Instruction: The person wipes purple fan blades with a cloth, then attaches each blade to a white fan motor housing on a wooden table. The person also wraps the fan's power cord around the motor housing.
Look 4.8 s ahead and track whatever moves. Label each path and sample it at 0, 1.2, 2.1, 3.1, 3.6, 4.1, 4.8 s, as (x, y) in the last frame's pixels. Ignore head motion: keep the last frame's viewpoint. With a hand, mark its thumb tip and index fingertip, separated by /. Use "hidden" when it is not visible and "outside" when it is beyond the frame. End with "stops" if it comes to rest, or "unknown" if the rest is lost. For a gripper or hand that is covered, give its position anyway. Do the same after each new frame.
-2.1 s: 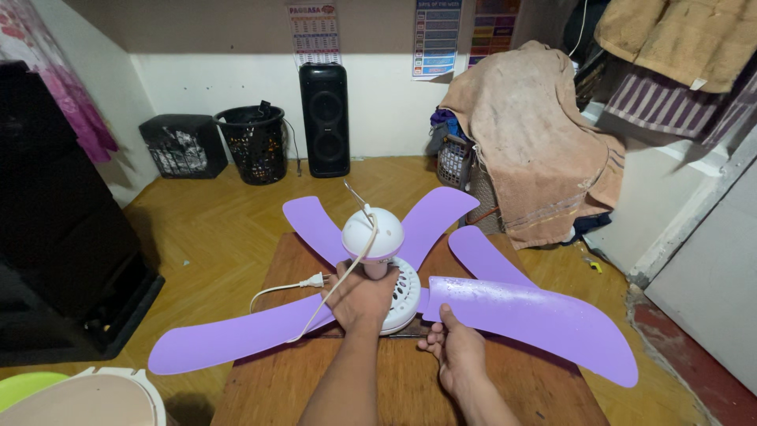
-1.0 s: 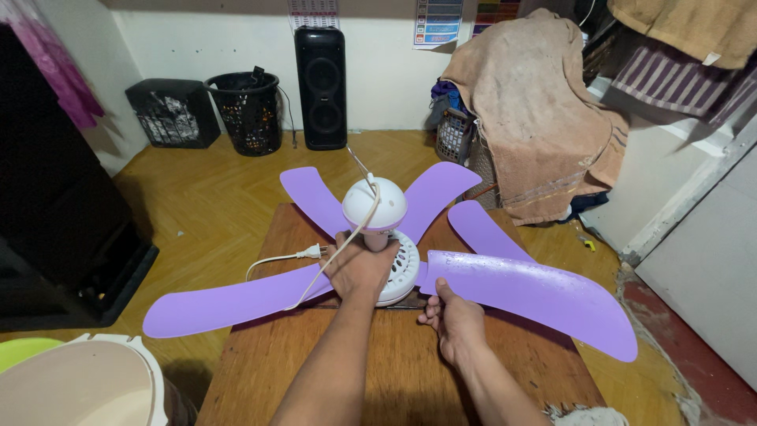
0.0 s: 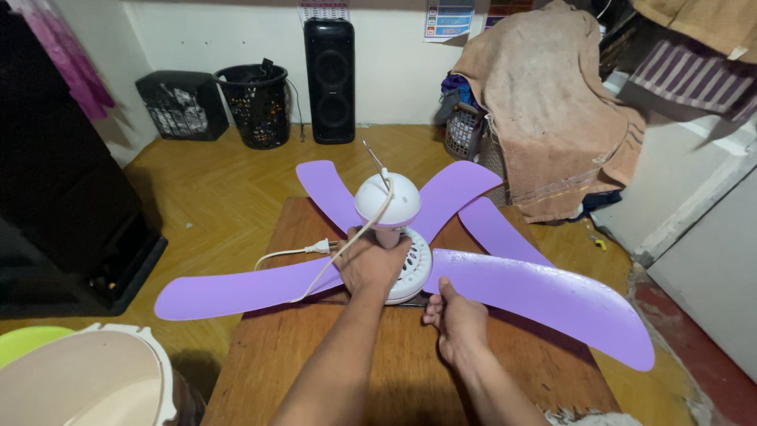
purple fan blade: (546, 297) (541, 293) (572, 251) (651, 317) (565, 347) stops
white power cord with switch: (329, 266) (329, 266) (329, 266) (329, 266) (329, 266) (274, 276) (39, 109)
left hand: (410, 240)/(379, 237) (410, 239)/(371, 235) (414, 245)/(352, 240) (345, 330)/(318, 293) (288, 326)/(276, 300) (276, 295)/(272, 292) (199, 153)/(197, 180)
right hand: (444, 278)/(440, 288) (444, 276)/(437, 285) (456, 264)/(454, 272) (436, 271)/(442, 242) (363, 248)/(395, 225) (372, 246)/(396, 229) (379, 252)/(399, 238)

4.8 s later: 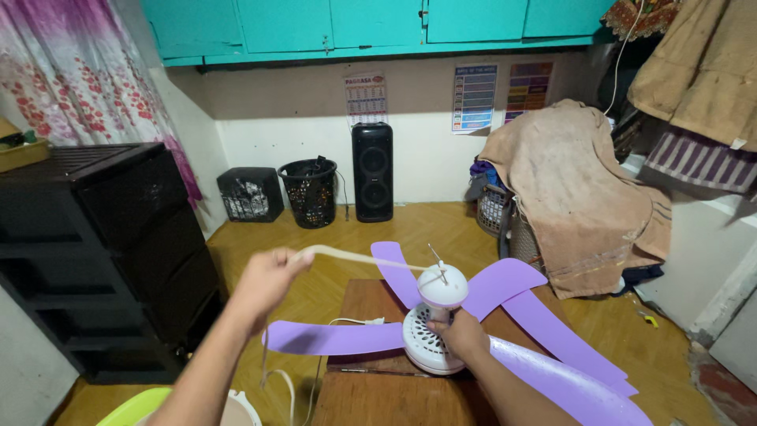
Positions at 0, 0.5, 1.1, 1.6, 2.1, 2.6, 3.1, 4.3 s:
white power cord with switch: (290, 263) (361, 245) (353, 283) (411, 288) (413, 300) (416, 301) (407, 288) (443, 287)
left hand: (312, 257)/(306, 275) (360, 173)/(368, 184) (334, 236)/(345, 252) (377, 250)/(398, 265) (405, 250)/(414, 274) (438, 283)/(445, 291) (405, 245)/(414, 263) (448, 284)/(437, 288)
right hand: (429, 326)/(445, 314) outside/(347, 368) (403, 291)/(393, 310) (440, 229)/(427, 250) (446, 238)/(443, 241) (432, 256)/(425, 239) (471, 286)/(465, 271) (433, 326)/(421, 303)

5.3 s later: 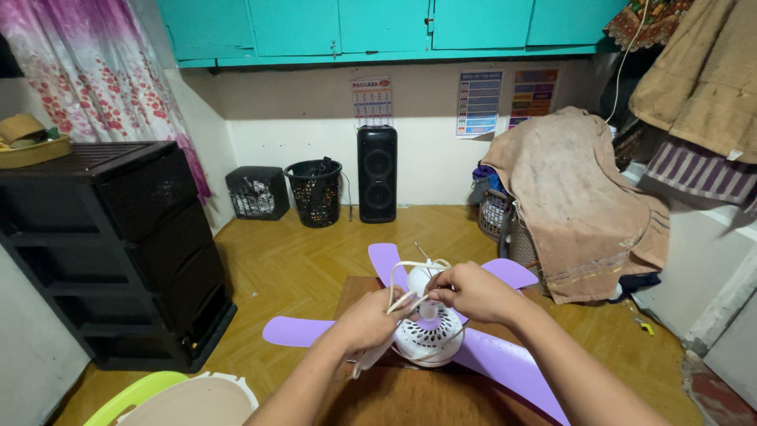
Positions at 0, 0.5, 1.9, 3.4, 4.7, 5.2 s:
white power cord with switch: (402, 302) (397, 313) (388, 296) (405, 314) (441, 304) (425, 281)
left hand: (409, 305)/(407, 309) (406, 264)/(426, 297) (397, 260)/(395, 284) (414, 284)/(429, 308) (452, 322)/(439, 330) (449, 261)/(435, 292)
right hand: (433, 297)/(429, 293) (419, 282)/(417, 285) (421, 297)/(417, 289) (413, 328)/(410, 324) (442, 298)/(429, 297) (473, 298)/(474, 286)

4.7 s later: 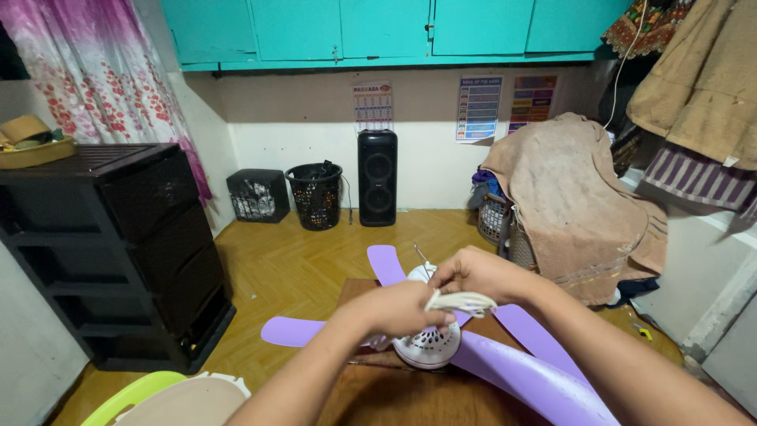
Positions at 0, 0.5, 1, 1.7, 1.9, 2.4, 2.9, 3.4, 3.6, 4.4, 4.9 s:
white fan motor housing with purple blades: (427, 335) (427, 335) (427, 335) (427, 335) (427, 335) (427, 335) (427, 335) (436, 313) (429, 310) (433, 318) (431, 320)
white power cord with switch: (440, 304) (423, 279) (428, 285) (418, 274) (415, 274) (428, 279) (439, 234) (424, 213) (417, 219) (426, 240) (439, 251)
left hand: (450, 322)/(438, 330) (448, 261)/(434, 292) (442, 269)/(431, 295) (399, 245)/(423, 260) (393, 248)/(423, 271) (414, 255)/(446, 284) (408, 239)/(417, 243) (440, 267)/(412, 238) (434, 270)/(425, 232) (430, 265)/(424, 254) (423, 264)/(415, 258)
right hand: (441, 298)/(428, 297) (472, 298)/(473, 286) (434, 306)/(430, 290) (424, 308)/(418, 290) (422, 310)/(420, 295) (417, 325)/(437, 270) (443, 274)/(446, 249) (436, 245)/(434, 223) (433, 248)/(425, 229) (434, 255)/(431, 255) (450, 270)/(442, 254)

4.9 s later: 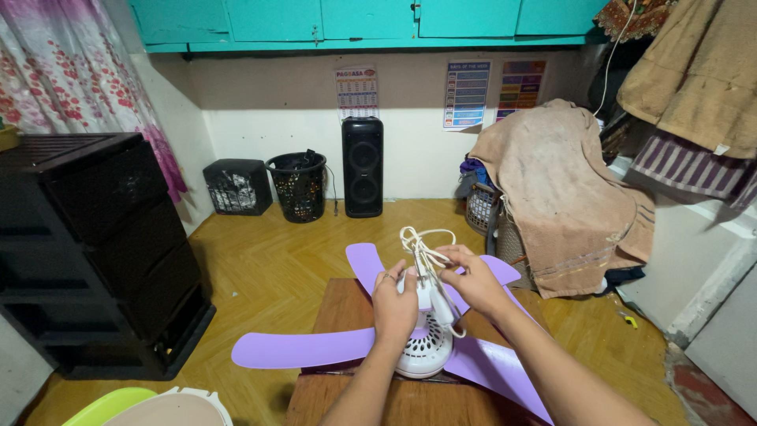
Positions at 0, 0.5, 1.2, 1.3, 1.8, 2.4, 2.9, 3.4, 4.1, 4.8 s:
purple fan blade: (518, 310) (518, 310) (518, 310) (518, 310) (534, 329) (564, 309) (659, 255) (527, 299) (576, 356) (560, 331)
left hand: (411, 269)/(402, 263) (384, 280)/(382, 276) (413, 344)/(393, 312) (418, 347)/(392, 313) (426, 334)/(409, 318) (421, 329)/(402, 321) (418, 334)/(398, 326) (424, 337)/(403, 325) (432, 329)/(404, 325) (433, 322)/(385, 307)
right hand: (439, 275)/(431, 258) (500, 294)/(492, 268) (521, 354)/(529, 336) (533, 354)/(540, 345) (559, 358)/(568, 347) (610, 342)/(607, 336) (639, 307)/(638, 303) (492, 334)/(491, 332) (492, 359)/(492, 355) (490, 343)/(483, 342)

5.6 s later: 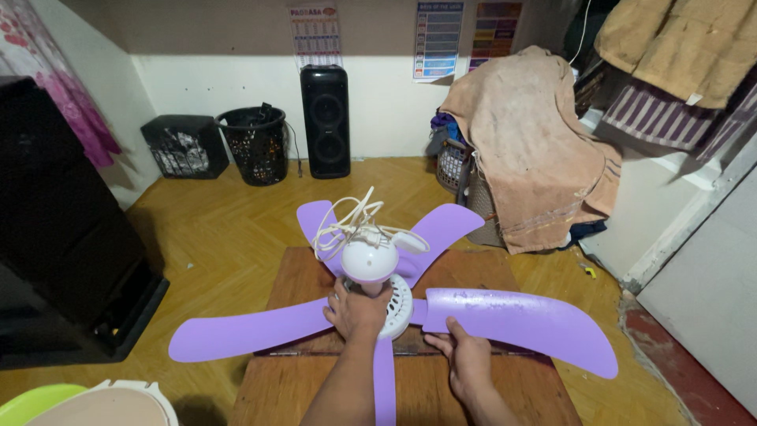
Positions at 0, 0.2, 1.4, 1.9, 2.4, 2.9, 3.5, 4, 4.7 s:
purple fan blade: (523, 322) (519, 319) (512, 311) (511, 308) (511, 308) (511, 302) (509, 309) (508, 308) (502, 305)
left hand: (394, 289)/(346, 279) (393, 290)/(345, 280) (392, 287)/(347, 287) (393, 286)/(350, 284) (392, 283)/(353, 288) (392, 285)/(355, 292) (392, 281)/(350, 284) (391, 282)/(357, 292) (393, 293)/(346, 278)
right hand: (451, 319)/(444, 317) (451, 316)/(444, 312) (445, 314)/(436, 314) (441, 312)/(435, 312) (443, 312)/(436, 311) (444, 309)/(438, 308) (441, 307)/(434, 304) (440, 306)/(432, 306) (436, 307)/(428, 308)

